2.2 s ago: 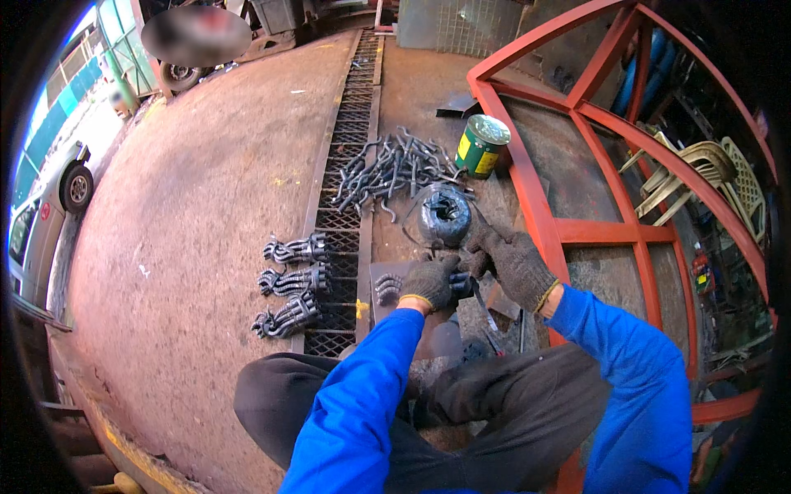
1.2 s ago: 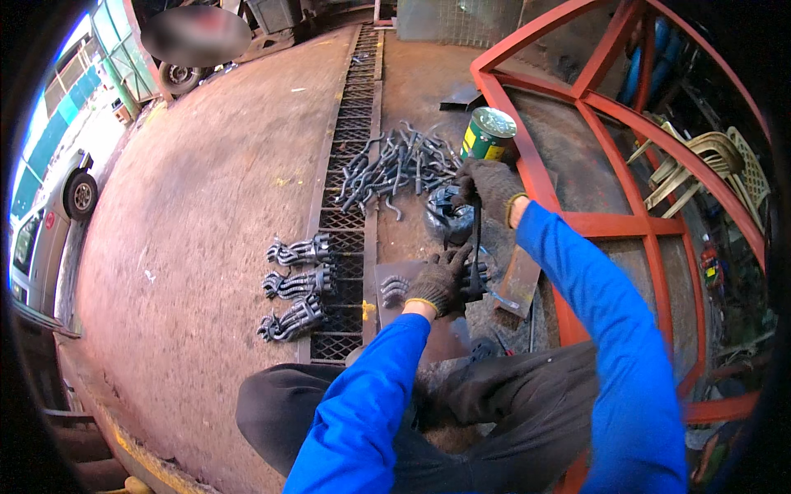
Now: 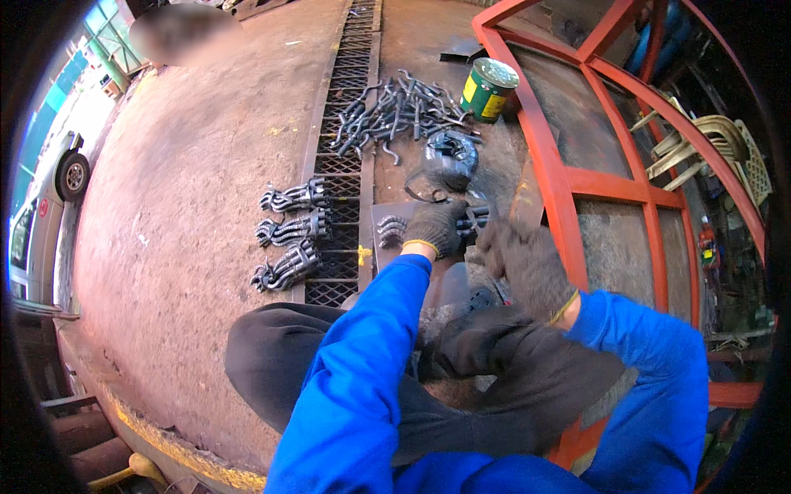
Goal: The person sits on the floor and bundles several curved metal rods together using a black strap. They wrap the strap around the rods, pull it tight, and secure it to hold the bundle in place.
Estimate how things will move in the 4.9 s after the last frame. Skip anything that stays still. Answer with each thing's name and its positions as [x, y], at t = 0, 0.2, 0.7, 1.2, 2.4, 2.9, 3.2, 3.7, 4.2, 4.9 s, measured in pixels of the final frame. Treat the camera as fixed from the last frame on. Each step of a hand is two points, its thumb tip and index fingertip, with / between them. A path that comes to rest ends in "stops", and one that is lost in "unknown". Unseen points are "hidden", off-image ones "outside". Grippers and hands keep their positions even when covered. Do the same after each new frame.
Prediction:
black plastic strap: [472, 230] [474, 234] [489, 238] [506, 191] [506, 241] [513, 204] [509, 201] [482, 222] [474, 234] [477, 221]
left hand: [462, 231]/[461, 209] [460, 233]/[463, 211] [461, 233]/[459, 212] [461, 245]/[457, 208] [464, 231]/[459, 210] [481, 242]/[460, 213] [489, 246]/[463, 213] [486, 241]/[460, 210] [480, 238]/[452, 215] [476, 187]/[473, 200]
right hand: [490, 231]/[484, 246] [480, 264]/[473, 272] [446, 280]/[442, 268] [479, 110]/[465, 126] [518, 246]/[496, 256] [516, 215]/[513, 212] [495, 147]/[490, 139] [487, 254]/[482, 263] [477, 280]/[471, 288] [461, 256]/[454, 257]

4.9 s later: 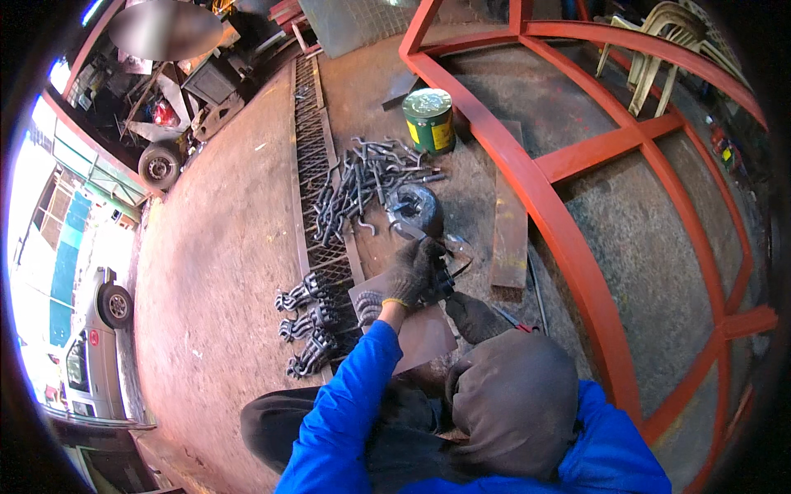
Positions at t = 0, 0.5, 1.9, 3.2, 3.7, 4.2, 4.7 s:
black plastic strap: [442, 272] [445, 273] [428, 278] stops
left hand: [431, 240]/[438, 250] [427, 237]/[438, 250] [437, 303]/[420, 264] [432, 308]/[414, 275] [419, 304]/[411, 273] [427, 301]/[415, 282] [427, 306]/[412, 277]
right hand: [447, 305]/[445, 306] [452, 306]/[449, 307] [449, 255]/[440, 258] [432, 254]/[416, 277] [434, 258]/[420, 273] [408, 271]/[410, 275] [417, 265]/[413, 265]

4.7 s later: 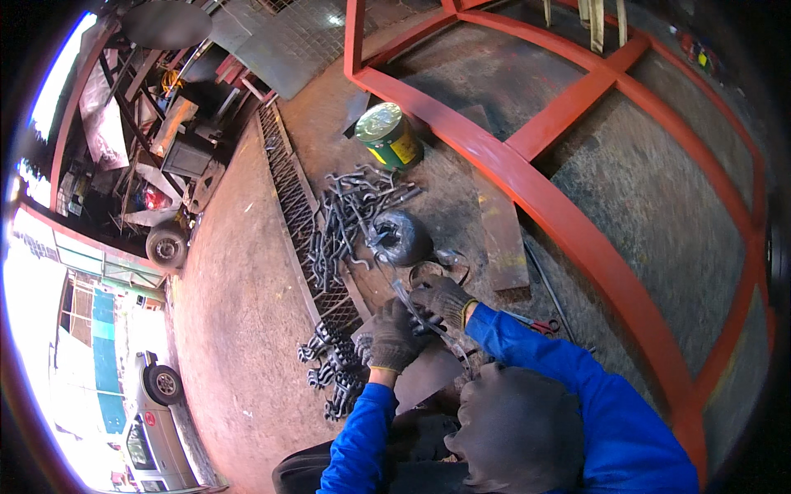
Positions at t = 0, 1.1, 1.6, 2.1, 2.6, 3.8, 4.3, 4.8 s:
left hand: [432, 330]/[410, 306] [447, 327]/[407, 291] [447, 325]/[405, 290] [444, 322]/[407, 291] [439, 329]/[404, 295] [423, 336]/[395, 302] [419, 333]/[395, 310] [430, 337]/[395, 306]
right hand: [410, 294]/[408, 293] [423, 283]/[423, 287] [425, 282]/[427, 290] [422, 276]/[423, 288] [437, 267]/[426, 286] [415, 297]/[406, 295] [411, 295]/[410, 298] [409, 299]/[405, 299]

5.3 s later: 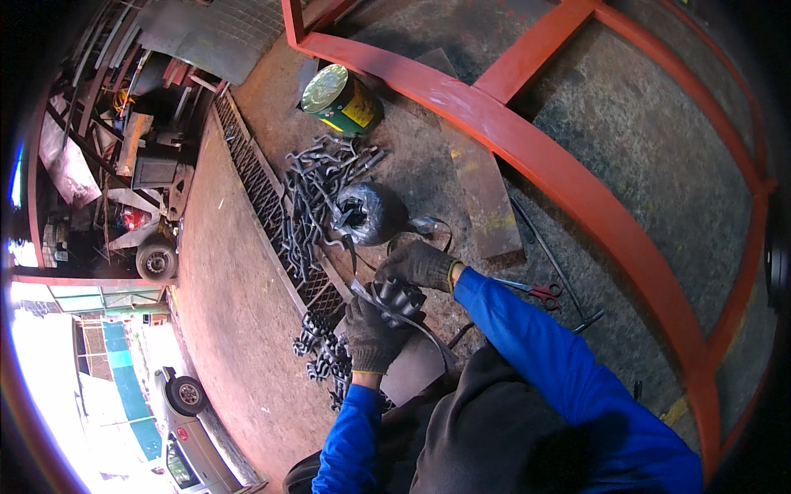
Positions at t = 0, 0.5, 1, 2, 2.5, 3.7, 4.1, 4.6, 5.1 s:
bundle of curved metal rods: [384, 315] [385, 312] [383, 311] [387, 315] [399, 302] [398, 298] [401, 295] [397, 300] [395, 300]
left hand: [414, 320]/[376, 289] [417, 310]/[390, 283] [417, 315]/[396, 287] [420, 306]/[393, 282] [425, 291]/[394, 272] [432, 297]/[392, 273] [427, 296]/[382, 271] [431, 297]/[393, 276] [429, 291]/[392, 271]
right hand: [382, 281]/[380, 278] [391, 270]/[388, 270] [411, 247]/[388, 274] [433, 317]/[388, 265] [414, 266]/[408, 254] [424, 255]/[416, 246] [428, 249]/[418, 242] [414, 267]/[412, 260] [444, 301]/[406, 262]

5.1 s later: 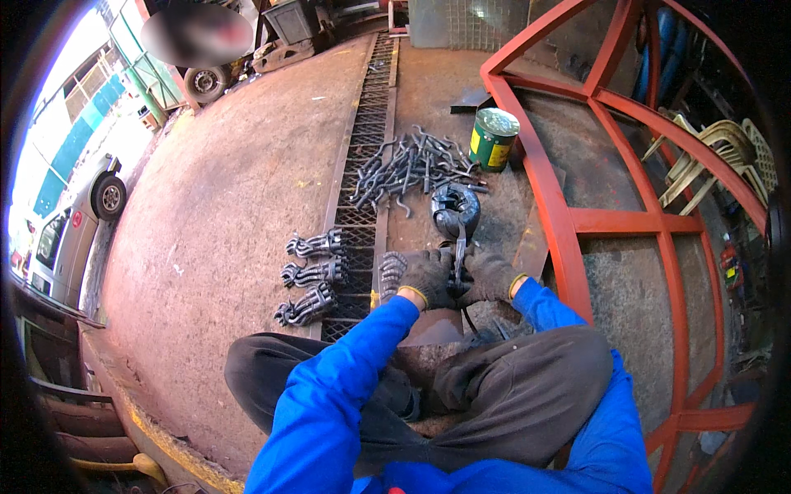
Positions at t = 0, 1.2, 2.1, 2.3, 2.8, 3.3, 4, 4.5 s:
bundle of curved metal rods: [429, 275] [423, 274] [414, 283] [415, 283] [414, 283] [414, 283] [416, 281] [418, 278]
left hand: [458, 288]/[445, 256] [449, 287]/[442, 256] [391, 267]/[379, 266] [388, 269]/[379, 267] [390, 271]/[367, 274] [386, 294]/[369, 282] [422, 304]/[418, 247] [437, 303]/[424, 264]
right hand: [464, 301]/[459, 259] [472, 288]/[466, 262] [470, 290]/[460, 259] [472, 291]/[461, 260] [469, 295]/[459, 263] [468, 290]/[456, 261] [469, 294]/[458, 263] [468, 299]/[457, 260]

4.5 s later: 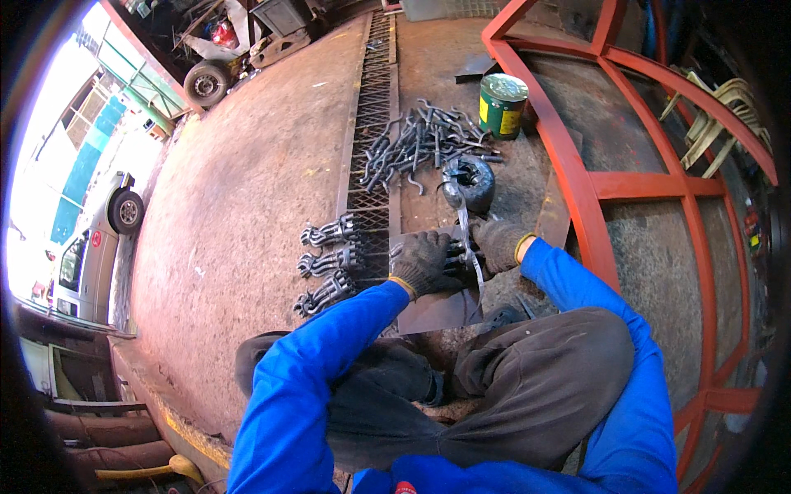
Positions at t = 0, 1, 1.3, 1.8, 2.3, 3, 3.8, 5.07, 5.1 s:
left hand: [458, 282]/[442, 242] [459, 282]/[443, 248] [436, 289]/[433, 244] [395, 246]/[391, 248] [398, 251]/[391, 251] [464, 287]/[445, 243] [452, 275]/[441, 251] [401, 275]/[398, 281] [399, 279]/[396, 282]
right hand: [490, 277]/[477, 236] [486, 259]/[475, 237] [487, 263]/[477, 238] [491, 260]/[480, 234] [496, 257]/[483, 232] [491, 258]/[483, 234] [490, 266]/[476, 235] [498, 259]/[489, 236] [498, 260]/[490, 236]

